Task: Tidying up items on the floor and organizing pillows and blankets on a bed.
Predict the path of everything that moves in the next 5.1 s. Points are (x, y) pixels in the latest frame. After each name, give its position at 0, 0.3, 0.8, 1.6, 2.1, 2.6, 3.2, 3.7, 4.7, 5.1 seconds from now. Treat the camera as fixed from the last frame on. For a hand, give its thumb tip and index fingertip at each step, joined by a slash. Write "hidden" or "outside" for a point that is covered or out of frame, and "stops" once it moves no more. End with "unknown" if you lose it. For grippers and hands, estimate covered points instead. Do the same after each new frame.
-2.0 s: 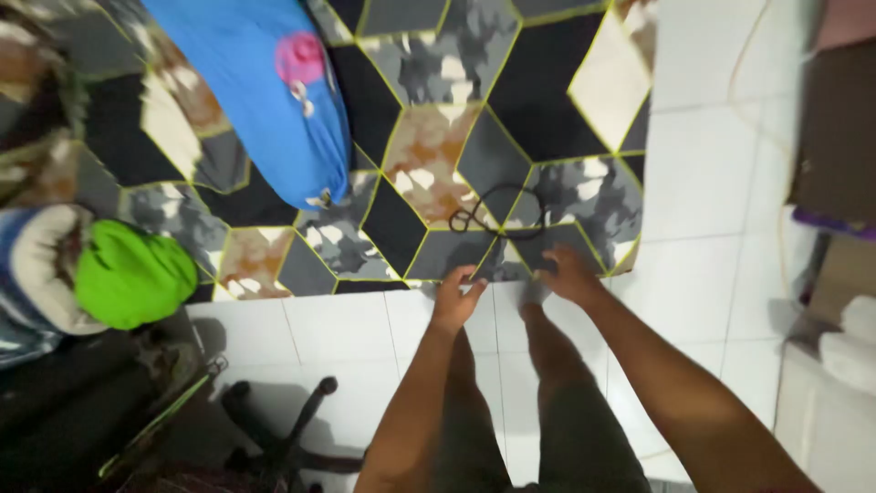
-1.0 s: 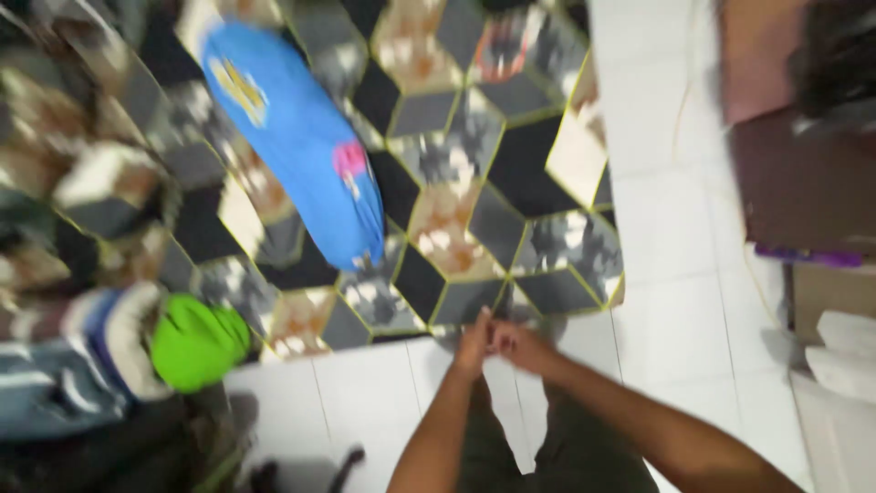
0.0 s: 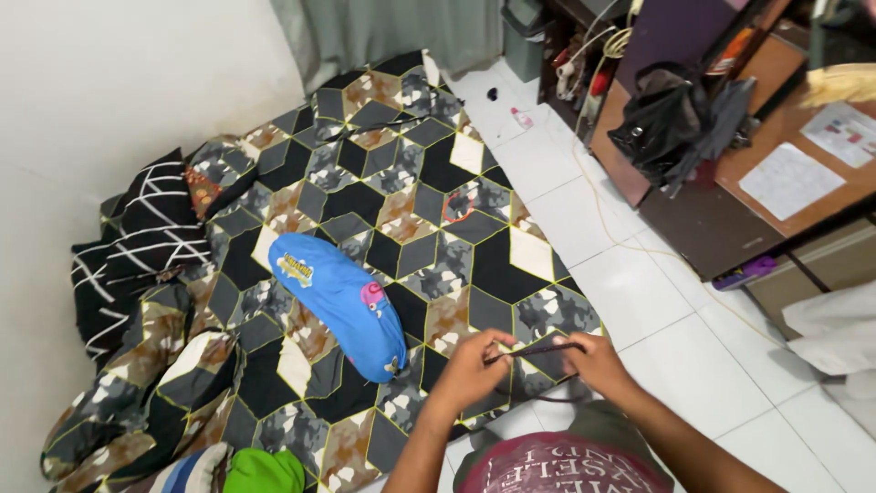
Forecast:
dark cord loop: (537, 359) (589, 352) (775, 283) (806, 171) (663, 43) outside outside hidden hidden hidden
left hand: (508, 360)/(511, 347) (557, 356)/(557, 351) (749, 291)/(744, 289) (765, 181)/(763, 180) (639, 77)/(637, 74) (573, 12)/(572, 11) outside (538, 17)/(535, 17) (495, 70)/(493, 75) (481, 109)/(476, 109)
right hand: (559, 346)/(555, 349) (607, 347)/(602, 346) (771, 294)/(765, 292) (843, 188)/(831, 185) (695, 47)/(684, 46) outside outside outside (525, 83)/(527, 85) (505, 103)/(505, 103)

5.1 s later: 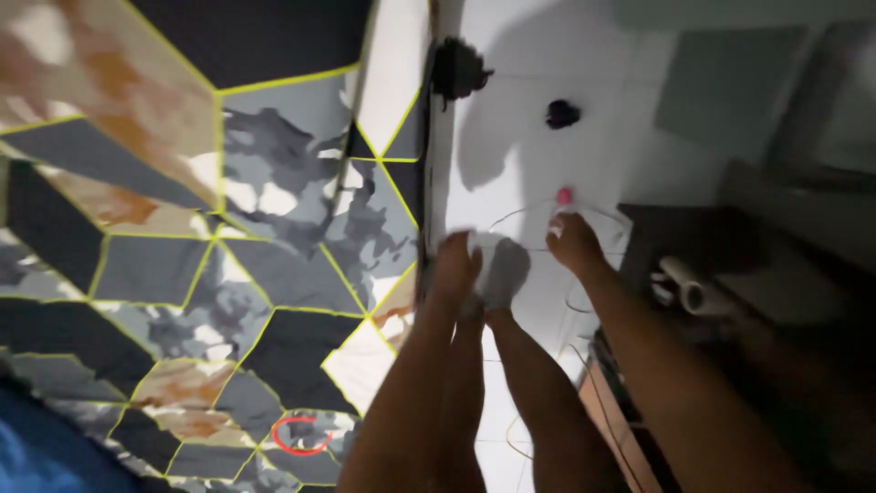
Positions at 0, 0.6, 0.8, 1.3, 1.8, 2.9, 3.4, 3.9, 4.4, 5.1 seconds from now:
black fluffy scrunchie: (458, 70) (462, 101) (518, 194) outside outside outside hidden hidden hidden hidden
small bottle with pink cap: (563, 210) (563, 210) (563, 210) (563, 210) (563, 210) (563, 210) (563, 210) (565, 224) (610, 278) (606, 297)
white charging cable: (589, 210) (589, 210) (589, 210) (589, 210) (589, 210) (589, 210) (589, 210) (589, 210) (589, 210) (591, 257)
left hand: (478, 250)/(470, 230) (468, 119)/(469, 114) (498, 207)/(504, 195) outside outside outside (508, 339)/(511, 330) (530, 227)/(536, 212) (562, 222)/(568, 209) (586, 260)/(587, 254)
right hand: (549, 234)/(551, 225) (519, 225)/(522, 215) (540, 209)/(553, 182) outside outside outside (563, 326)/(582, 312) (553, 244)/(582, 230) (589, 277)/(614, 277) (587, 288)/(613, 298)

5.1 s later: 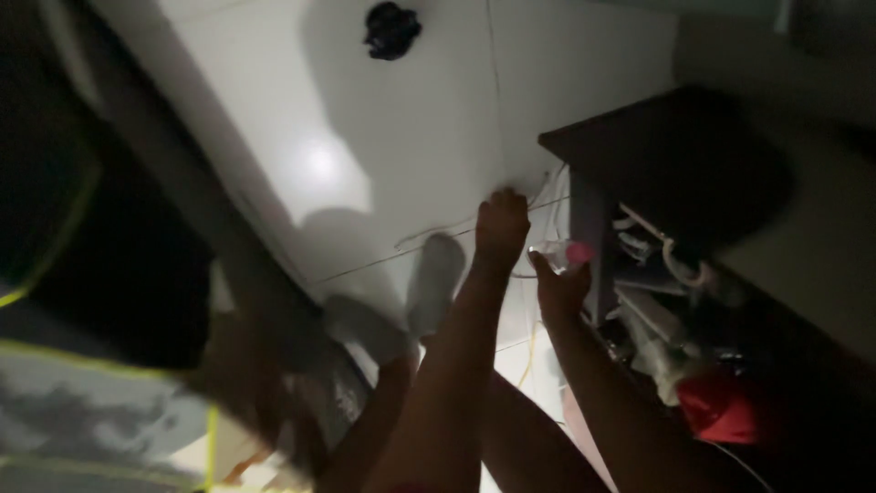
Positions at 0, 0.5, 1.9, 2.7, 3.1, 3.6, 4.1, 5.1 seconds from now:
small bottle with pink cap: (561, 256) (524, 371) hidden hidden hidden hidden hidden hidden
white charging cable: (527, 203) (386, 303) hidden outside hidden hidden hidden hidden
left hand: (518, 215)/(517, 207) (390, 353)/(378, 327) unknown
right hand: (533, 252)/(571, 251) (487, 372)/(512, 354) unknown

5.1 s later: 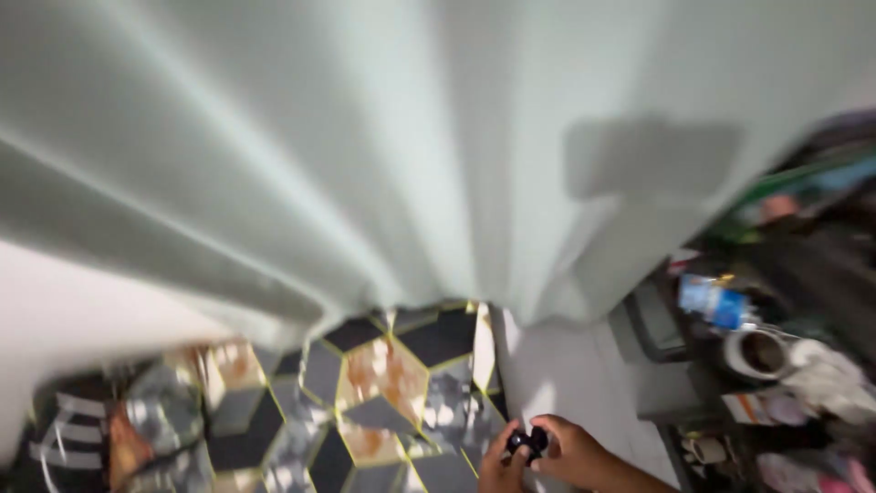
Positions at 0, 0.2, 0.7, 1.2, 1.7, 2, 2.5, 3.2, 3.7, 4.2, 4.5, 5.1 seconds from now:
navy hair claw clip: (527, 442) (544, 409) (745, 236) (721, 185) (718, 136) (741, 134) hidden hidden hidden hidden hidden hidden
flat geometric camouflage pillow: (390, 377) (390, 377) (390, 377) (390, 377) (390, 377) (390, 377) (390, 377) (390, 377) (390, 377) (382, 375) (366, 397) outside
left hand: (523, 448)/(514, 419) (547, 420)/(536, 386) (745, 161)/(727, 135) (677, 150)/(652, 118) (638, 170)/(610, 131) (636, 182)/(617, 142) (586, 264)/(592, 262) outside outside (496, 480)/(494, 484) (490, 489)/(488, 491) unknown
right hand: (534, 467)/(533, 425) (556, 440)/(560, 385) (755, 270)/(804, 233) (743, 203)/(764, 188) (739, 146)/(766, 128) (738, 145)/(787, 121) (584, 299)/(581, 294) (530, 413)/(530, 407) (467, 407)/(472, 401) (448, 367)/(448, 373) (430, 375)/(432, 380) unknown

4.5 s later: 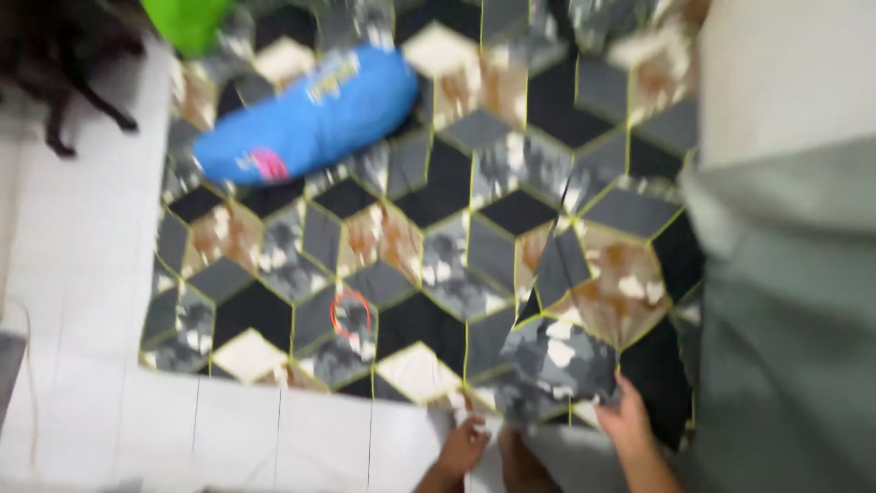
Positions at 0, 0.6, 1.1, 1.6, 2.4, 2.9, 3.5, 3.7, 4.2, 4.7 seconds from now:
flat geometric camouflage pillow: (602, 288) (400, 356) (146, 441) (15, 448) (75, 311) stops
blue cartoon bolster: (308, 118) (308, 118) (308, 118) (308, 118) (308, 118) (308, 118) (295, 110) (221, 136) outside (169, 286)

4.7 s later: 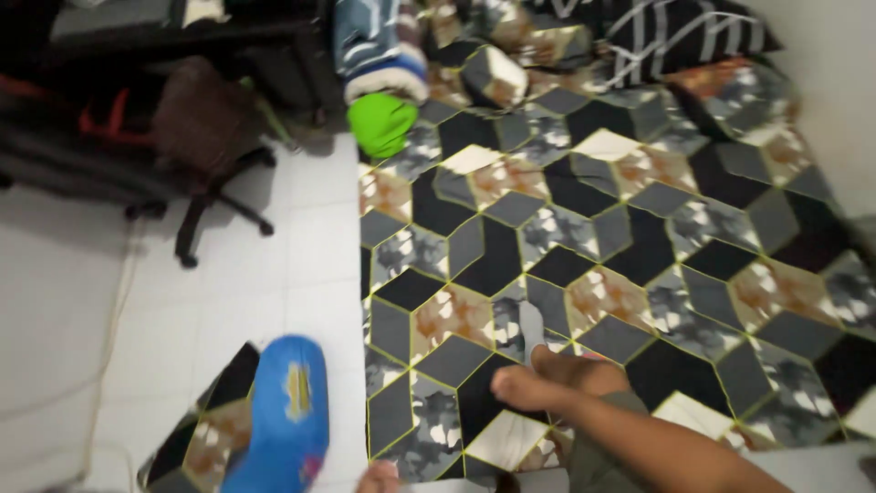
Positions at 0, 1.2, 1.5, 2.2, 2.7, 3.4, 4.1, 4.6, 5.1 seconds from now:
black pillow with white lines: (684, 38) (684, 38) (684, 38) (684, 38) (684, 38) (684, 43) (649, 30) (675, 8) outside
red batik pillow in camouflage case: (736, 96) (736, 96) (736, 96) (736, 96) (736, 96) (727, 103) (697, 93) (693, 99) outside
right hand: (496, 394)/(497, 393) (811, 242)/(799, 244) (807, 174)/(794, 176) (814, 109)/(811, 115) (755, 106)/(753, 111) (706, 82)/(710, 83) (746, 93)/(744, 101) (734, 110)/(728, 113) outside

